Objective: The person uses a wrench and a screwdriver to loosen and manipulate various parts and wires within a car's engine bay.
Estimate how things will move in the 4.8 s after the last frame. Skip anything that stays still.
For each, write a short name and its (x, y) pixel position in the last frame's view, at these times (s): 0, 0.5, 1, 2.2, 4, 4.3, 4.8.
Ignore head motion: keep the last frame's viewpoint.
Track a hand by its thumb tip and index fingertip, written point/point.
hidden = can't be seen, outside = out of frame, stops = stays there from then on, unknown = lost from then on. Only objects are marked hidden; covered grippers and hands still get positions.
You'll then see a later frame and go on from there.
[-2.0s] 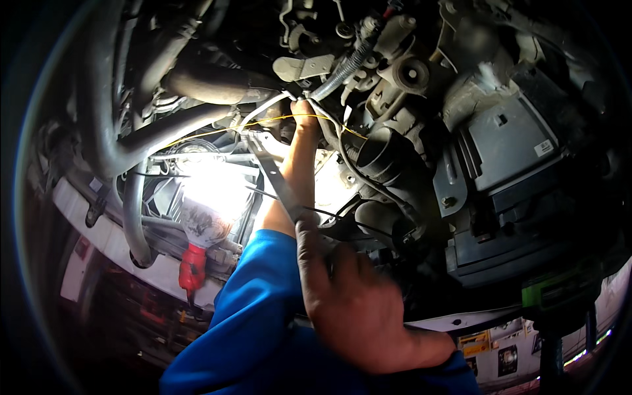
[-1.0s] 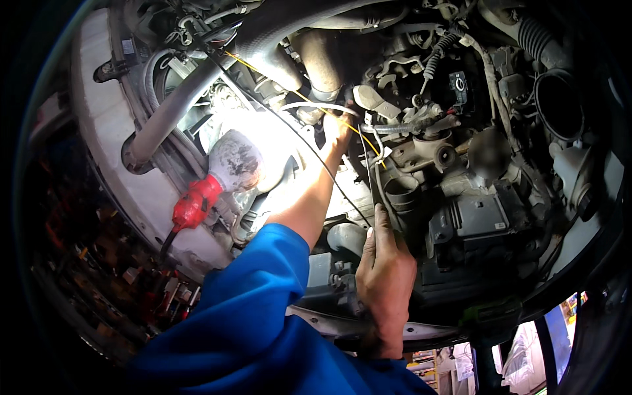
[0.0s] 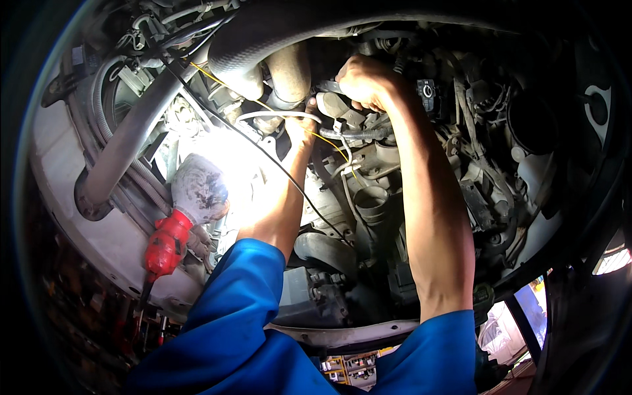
right hand: (349, 83)/(345, 94) (352, 80)/(352, 89) (353, 86)/(346, 88) (322, 91)/(333, 92) (335, 89)/(358, 92) (335, 86)/(360, 88) (358, 77)/(358, 78)

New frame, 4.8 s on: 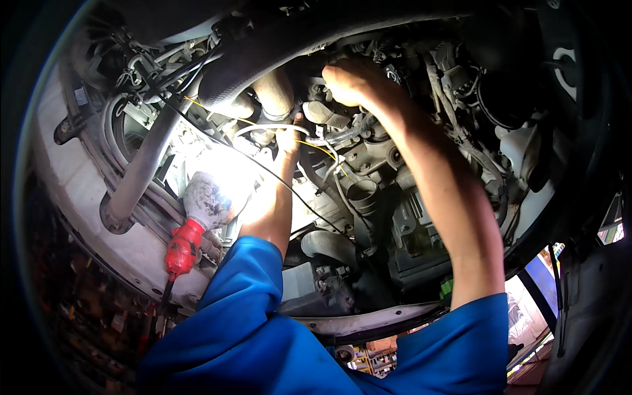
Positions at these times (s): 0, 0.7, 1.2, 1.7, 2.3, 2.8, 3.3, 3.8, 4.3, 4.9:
long metal pliers: hidden hidden hidden hidden hidden hidden hidden (342, 94) (330, 100) (330, 101)
left hand: (302, 111)/(301, 118) (294, 113)/(297, 117) (292, 115)/(297, 116) (308, 110)/(313, 111) (292, 115)/(299, 118) (306, 113)/(307, 118) (301, 113)/(301, 115) stops
right hand: (340, 82)/(340, 83) (315, 75)/(323, 77) (325, 75)/(329, 76) (328, 50)/(326, 58) (311, 86)/(303, 81) (314, 82)/(318, 82) (314, 77)/(315, 81) (353, 90)/(358, 97) (344, 103)/(346, 108) (345, 118)/(344, 118)

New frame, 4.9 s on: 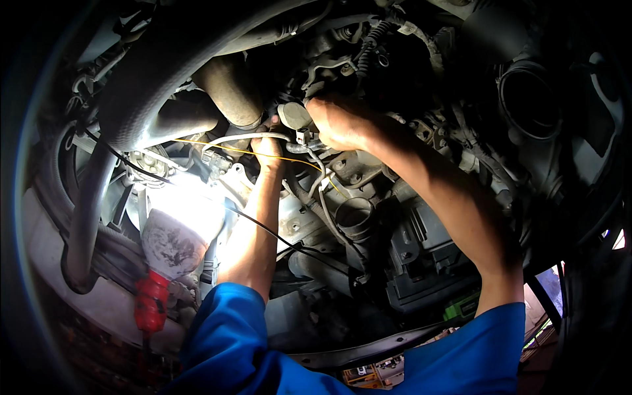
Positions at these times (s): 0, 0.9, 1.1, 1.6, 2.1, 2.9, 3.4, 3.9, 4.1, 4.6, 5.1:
long metal pliers: (309, 102) (310, 104) (316, 106) (316, 106) (316, 108) (307, 104) (311, 104) (315, 105) (317, 105) (321, 106) (318, 82)
left hand: (274, 116)/(278, 118) (274, 115)/(277, 117) (278, 116)/(280, 119) (275, 116)/(278, 123) (277, 116)/(279, 121) (277, 116)/(281, 121) (277, 116)/(281, 121) (276, 115)/(280, 120) (278, 114)/(283, 117) (281, 126)/(278, 133) (269, 130)/(266, 142)
right hand: (328, 123)/(328, 122) (323, 119)/(321, 118) (328, 119)/(321, 114) (319, 108)/(322, 98) (321, 111)/(314, 100) (327, 116)/(315, 112) (328, 116)/(318, 114) (322, 118)/(318, 115) (323, 117)/(321, 116) (335, 108)/(322, 103) (330, 96)/(323, 86)

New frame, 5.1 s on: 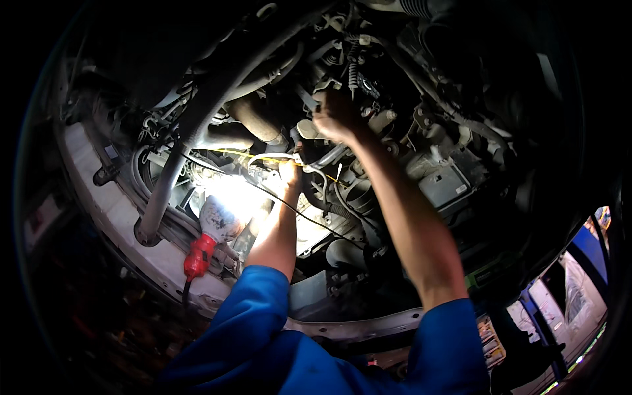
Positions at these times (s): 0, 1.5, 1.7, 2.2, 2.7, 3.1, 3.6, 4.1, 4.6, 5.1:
long metal pliers: (310, 103) (366, 166) (379, 170) (394, 170) (414, 176) (418, 168) (406, 163) (412, 171) (349, 179) (288, 188)
left hand: (298, 149)/(299, 159) (293, 166)/(298, 170) (288, 166)/(294, 168) (273, 173)/(279, 174) (298, 157)/(300, 157) (292, 112)/(296, 96) (278, 110)/(284, 98) (292, 147)/(294, 134) (267, 187)/(266, 170) (180, 237)/(173, 227)
right hand: (320, 110)/(316, 105) (369, 205)/(374, 179) (379, 219)/(384, 185) (384, 208)/(393, 174) (393, 209)/(403, 174) (385, 212)/(387, 200) (374, 209)/(389, 179) (383, 210)/(381, 206) (373, 185)/(368, 182) (307, 197)/(306, 187)

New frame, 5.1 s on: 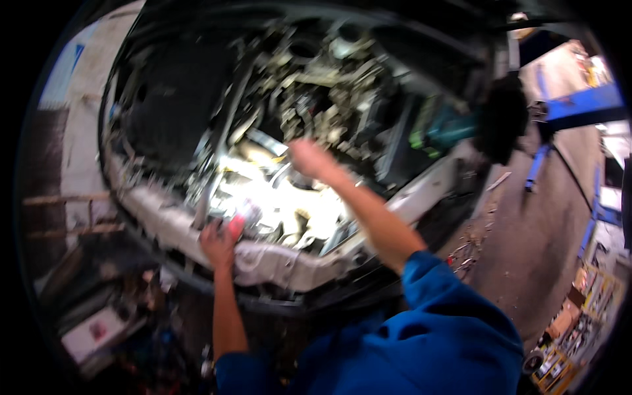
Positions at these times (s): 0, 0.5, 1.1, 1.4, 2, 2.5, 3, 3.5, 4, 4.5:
long metal pliers: (274, 145) (390, 204) (484, 160) stops
left hand: (226, 227)/(220, 223) (230, 221)/(226, 224) (234, 216)/(227, 218) (232, 216)/(230, 219) (233, 215)/(233, 219) stops
right hand: (293, 157)/(293, 155) (392, 236)/(396, 223) (474, 168)/(494, 161) (478, 170)/(490, 165) (487, 174)/(487, 171) (434, 219)/(442, 206) (402, 225)/(408, 213) stops

